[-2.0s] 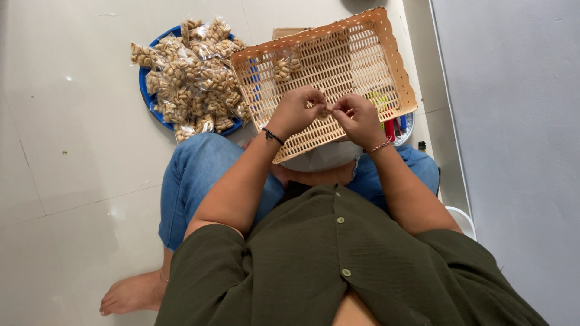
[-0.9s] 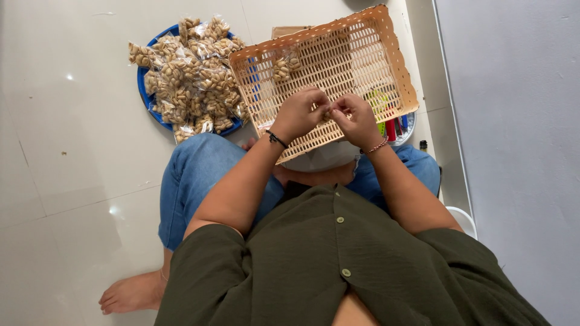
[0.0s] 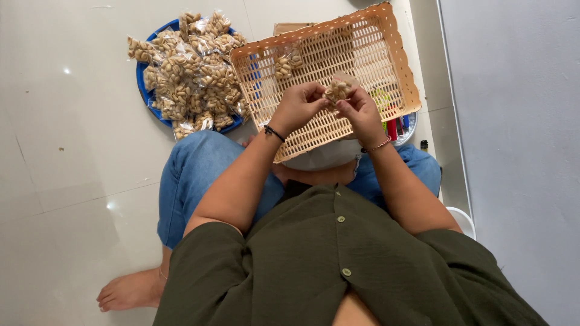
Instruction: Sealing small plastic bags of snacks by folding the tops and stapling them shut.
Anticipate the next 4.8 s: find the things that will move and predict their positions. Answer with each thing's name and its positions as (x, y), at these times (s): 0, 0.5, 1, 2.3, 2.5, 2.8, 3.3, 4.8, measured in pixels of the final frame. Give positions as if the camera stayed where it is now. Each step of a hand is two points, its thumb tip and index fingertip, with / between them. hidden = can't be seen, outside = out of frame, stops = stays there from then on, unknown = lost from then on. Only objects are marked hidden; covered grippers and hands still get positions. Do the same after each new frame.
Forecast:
small clear bag of snacks: (337, 91) (332, 94) (330, 94) (329, 97) (329, 99) (325, 99) (326, 106) (327, 109)
left hand: (327, 102)/(329, 95) (329, 95)/(332, 86) (333, 98)/(335, 87) (333, 101)/(331, 94) (331, 102)/(332, 98) (334, 105)/(336, 90) (331, 105)/(329, 106) (326, 102)/(325, 108)
right hand: (335, 102)/(338, 94) (325, 108)/(346, 82) (336, 98)/(339, 89) (337, 99)/(340, 90) (338, 97)/(337, 97) (340, 99)/(344, 102) (329, 109)/(337, 110) (332, 117)/(328, 111)

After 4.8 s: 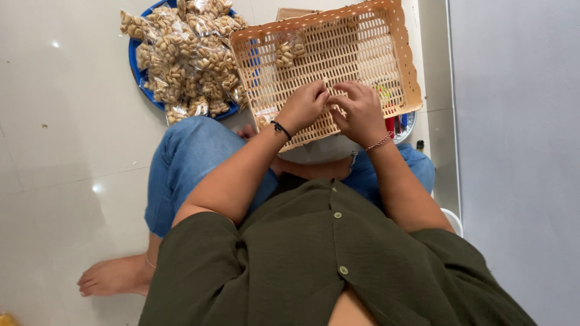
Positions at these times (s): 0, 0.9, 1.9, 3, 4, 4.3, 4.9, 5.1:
small clear bag of snacks: (328, 101) (348, 102) (342, 102) (345, 107) (343, 108) (340, 104) (337, 101) (343, 95)
left hand: (328, 94)/(326, 100) (349, 105)/(353, 102) (344, 101)/(347, 101) (345, 99)/(347, 100) (343, 100)/(344, 103) (343, 112)/(341, 100) (337, 111)/(337, 97) (292, 97)/(291, 84)
right hand: (333, 110)/(329, 104) (352, 103)/(350, 101) (348, 105)/(349, 105) (347, 107)/(347, 105) (346, 104)/(344, 105) (356, 95)/(355, 98) (339, 107)/(342, 98) (351, 95)/(353, 88)

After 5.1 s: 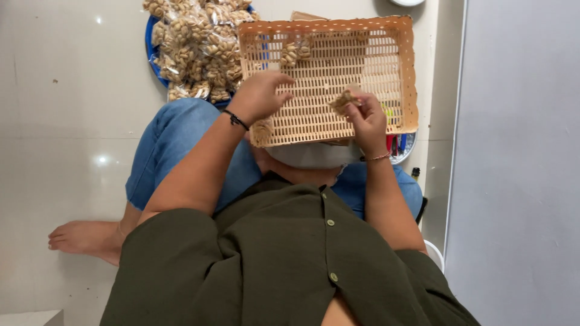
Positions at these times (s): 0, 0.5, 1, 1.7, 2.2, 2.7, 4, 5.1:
small clear bag of snacks: (342, 102) (347, 64) (337, 48) stops
small clear bag of snacks: (260, 131) (278, 113) (293, 97) (316, 103) (317, 107) (316, 101) (323, 54) (323, 54)
left hand: (291, 96)/(293, 83) (280, 111)/(280, 111) (294, 108)/(298, 109) (314, 115)/(319, 96) (326, 109)/(320, 102) (317, 108)/(319, 97) (216, 51)/(216, 29) (251, 62)/(254, 46)
right hand: (350, 104)/(353, 98) (346, 63)/(347, 50) (327, 101)/(326, 88) (309, 115)/(323, 112) (323, 105)/(328, 102) (319, 113)/(323, 113) (352, 100)/(351, 89) (331, 111)/(329, 98)

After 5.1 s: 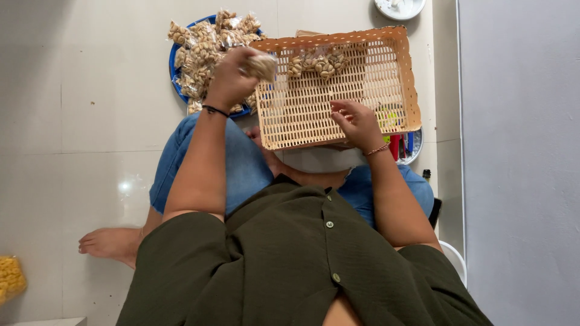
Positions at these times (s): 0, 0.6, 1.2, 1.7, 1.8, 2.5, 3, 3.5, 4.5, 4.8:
small clear bag of snacks: (261, 66) (309, 110) (324, 72) (319, 78) (317, 82) (318, 83) (318, 81) (331, 93) stops
left hand: (258, 74)/(261, 60) (302, 116)/(312, 103) (327, 79)/(320, 66) (314, 78)/(318, 63) (321, 82)/(320, 69) (321, 79)/(319, 77) (319, 83)/(318, 72) (303, 67)/(300, 56) (308, 107)/(313, 106) (305, 105)/(311, 105)
right hand: (333, 114)/(331, 103) (311, 123)/(310, 115) (330, 81)/(329, 80) (318, 90)/(318, 85) (314, 96)/(319, 98) (314, 92)/(321, 99) (319, 94)/(328, 98) (331, 100)/(340, 107) (316, 72)/(309, 74) (333, 103)/(328, 98)

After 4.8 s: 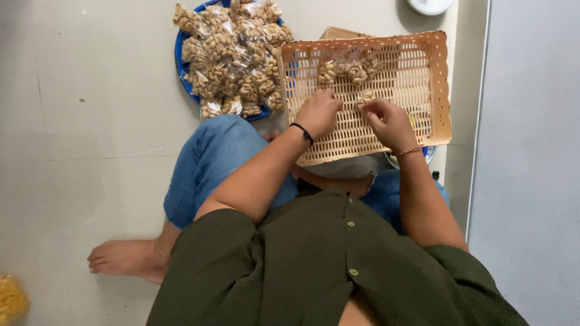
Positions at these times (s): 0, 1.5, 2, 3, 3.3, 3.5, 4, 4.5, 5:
small clear bag of snacks: (329, 71) (329, 71) (329, 71) (329, 71) (329, 71) (331, 69) (346, 85) stops
small clear bag of snacks: (333, 103) (337, 113) (337, 113) (355, 108) (385, 88) (385, 82) (394, 76) stops
left hand: (332, 112)/(337, 111) (335, 110)/(337, 108) (334, 110)/(335, 109) (351, 109)/(355, 103) (343, 88)/(342, 66) (341, 101)/(334, 70) (355, 130)/(357, 99) (244, 66)/(248, 67) (250, 71)/(249, 80)
right hand: (367, 115)/(361, 108) (358, 131)/(352, 127) (352, 131)/(349, 127) (354, 114)/(357, 112) (387, 93)/(390, 88) (386, 99)/(397, 81) (368, 113)/(377, 89) (382, 121)/(381, 109) (378, 125)/(376, 112)

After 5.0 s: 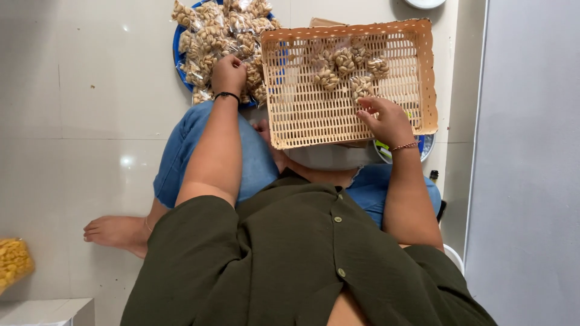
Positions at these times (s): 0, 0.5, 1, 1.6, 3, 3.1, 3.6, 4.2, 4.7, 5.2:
small clear bag of snacks: hidden (235, 53) (313, 63) (341, 87) (337, 92) (338, 92) (348, 86) (338, 97) stops
left hand: (243, 64)/(241, 72) (238, 48)/(238, 47) (307, 69)/(308, 78) (327, 80)/(328, 84) (345, 95)/(341, 76) (345, 97)/(340, 80) (346, 98)/(338, 83) (342, 102)/(347, 76) (245, 57)/(235, 3) (223, 47)/(229, 46)
right hand: (359, 113)/(359, 102) (361, 114)/(360, 101) (357, 115)/(356, 103) (342, 104)/(337, 95) (343, 104)/(339, 105) (343, 102)/(341, 105) (348, 93)/(346, 98) (345, 100)/(351, 74) (350, 94)/(345, 91) (349, 94)/(345, 91)

